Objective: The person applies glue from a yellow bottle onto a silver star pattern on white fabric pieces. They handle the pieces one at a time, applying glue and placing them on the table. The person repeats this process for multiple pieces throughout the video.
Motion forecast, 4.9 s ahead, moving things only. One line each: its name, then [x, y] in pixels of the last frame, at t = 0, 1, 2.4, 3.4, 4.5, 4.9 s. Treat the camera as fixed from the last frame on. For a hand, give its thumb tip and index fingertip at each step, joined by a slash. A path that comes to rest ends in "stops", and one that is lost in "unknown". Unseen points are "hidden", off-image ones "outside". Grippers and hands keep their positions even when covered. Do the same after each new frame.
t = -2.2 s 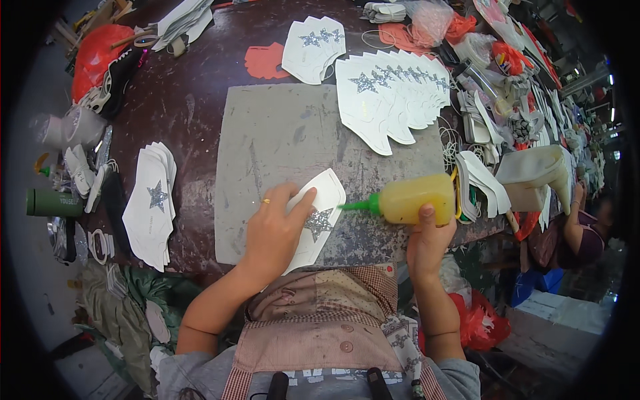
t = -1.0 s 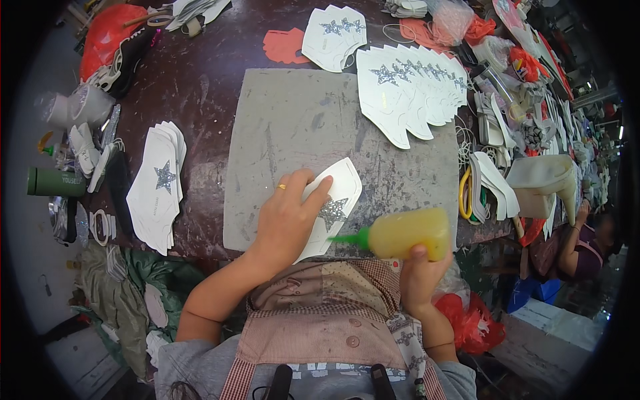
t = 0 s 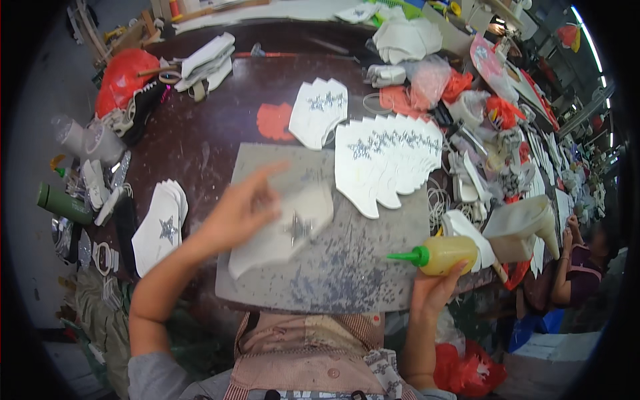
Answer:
yellow glue bottle with green nozzle: [445, 256] [437, 248] [433, 250] [413, 245] [402, 259] [396, 268]
white fabric piece with silver star: [290, 230] [304, 120] stops
white fabric piece with silver star: [158, 232] [158, 245] [295, 286] [309, 287] [309, 277] [309, 276]
left hand: [275, 213]/[284, 165] [154, 219]/[142, 206] [290, 273]/[306, 259] [310, 285]/[328, 268] [305, 268]/[310, 250] [307, 267]/[310, 251]
right hand: [465, 264]/[455, 241] [457, 257]/[449, 237] [452, 258]/[443, 239] [426, 241]/[423, 232] [415, 263]/[414, 249] [408, 275]/[411, 256]

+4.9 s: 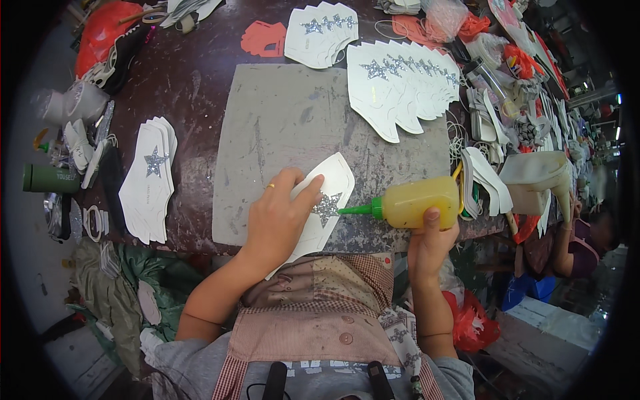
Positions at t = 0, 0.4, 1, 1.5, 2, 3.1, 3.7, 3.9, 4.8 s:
yellow glue bottle with green nozzle: [417, 203] [412, 213] [462, 188] [452, 190] [455, 184] [422, 169] [421, 201] [437, 207] [425, 207]
white fabric piece with silver star: [319, 211] [319, 210] [310, 199] [296, 48] [303, 41] stops
white fabric piece with silver star: [145, 181] [145, 181] [145, 181] [145, 181] [147, 184] [299, 223] [300, 223] [306, 221] [312, 217]
left hand: [316, 200]/[321, 181] [316, 198]/[321, 179] [288, 177]/[312, 117] [276, 42]/[259, 17] [151, 150]/[137, 132] [307, 213]/[331, 198] [306, 211]/[331, 196] [309, 206]/[323, 187] [312, 200]/[320, 180]
right hand: [433, 210]/[431, 191] [428, 222]/[421, 201] [483, 198]/[471, 175] [474, 200]/[463, 177] [476, 194]/[465, 173] [445, 165]/[433, 157] [437, 206]/[431, 189] [461, 206]/[445, 190] [445, 212]/[436, 194]

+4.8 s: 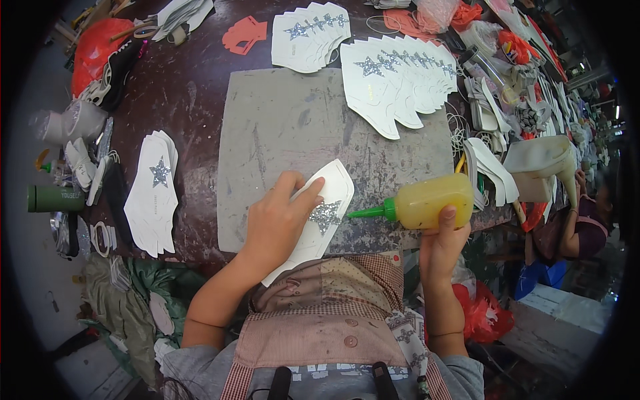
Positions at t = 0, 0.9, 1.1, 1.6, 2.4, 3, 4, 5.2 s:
yellow glue bottle with green nozzle: [431, 203] [397, 241] [449, 205] [452, 193] [455, 176] [460, 177] [423, 195] [416, 196]
white fabric piece with silver star: [317, 220] [319, 219] [315, 220] [280, 53] [287, 46] stops
white fabric piece with silver star: [151, 191] [151, 191] [151, 191] [151, 191] [153, 196] [288, 239] [311, 219] [311, 218]
left hand: [317, 203]/[323, 182] [319, 203]/[323, 184] [307, 198]/[312, 162] [254, 45]/[232, 31] [161, 189]/[140, 177] [291, 219]/[301, 179] [322, 214]/[341, 196] [316, 206]/[318, 183]
right hand: [451, 207]/[441, 188] [413, 251]/[417, 221] [471, 217]/[458, 191] unknown

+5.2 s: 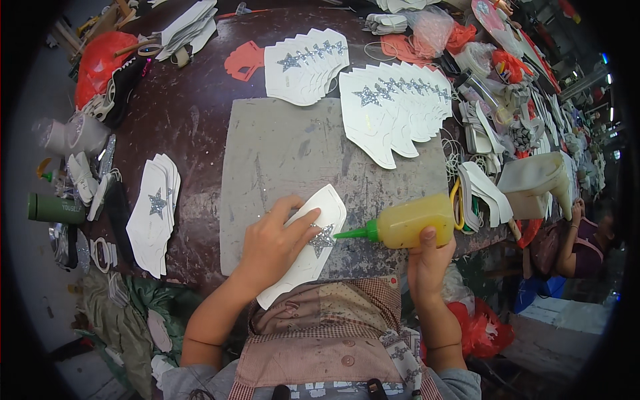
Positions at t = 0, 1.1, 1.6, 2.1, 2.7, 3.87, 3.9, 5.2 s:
yellow glue bottle with green nozzle: [412, 222] [394, 258] [458, 207] [448, 202] [442, 200] [443, 206] [440, 206] [435, 218]
white fabric piece with silver star: [311, 244] [313, 241] [281, 88] [280, 79] stops
white fabric piece with silver star: [149, 217] [149, 217] [149, 217] [149, 217] [150, 212] [321, 255] [320, 254] [315, 242]
left hand: [315, 233]/[318, 212] [316, 231]/[317, 212] [268, 71]/[238, 46] [261, 73]/[245, 45] [164, 197]/[145, 185] [320, 235]/[327, 220] [320, 237]/[327, 221] [316, 230]/[320, 208]
right hand: [433, 227]/[425, 209] [402, 273]/[408, 242] [479, 215]/[469, 195] [468, 211]/[460, 192] [464, 208]/[456, 191] [465, 210]/[455, 193] [465, 210]/[455, 193] [452, 222]/[441, 204]

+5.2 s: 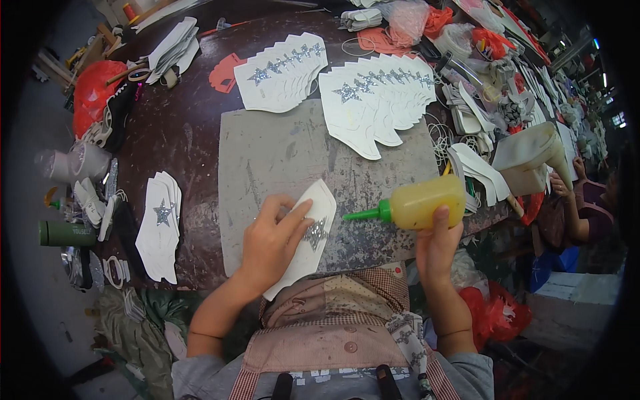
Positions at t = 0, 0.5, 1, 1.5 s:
yellow glue bottle with green nozzle: [425, 203] [406, 192] [398, 212] [391, 237]
right hand: [442, 205]/[431, 189] [421, 191]/[416, 182] [417, 212]/[412, 196] [398, 244]/[405, 219]

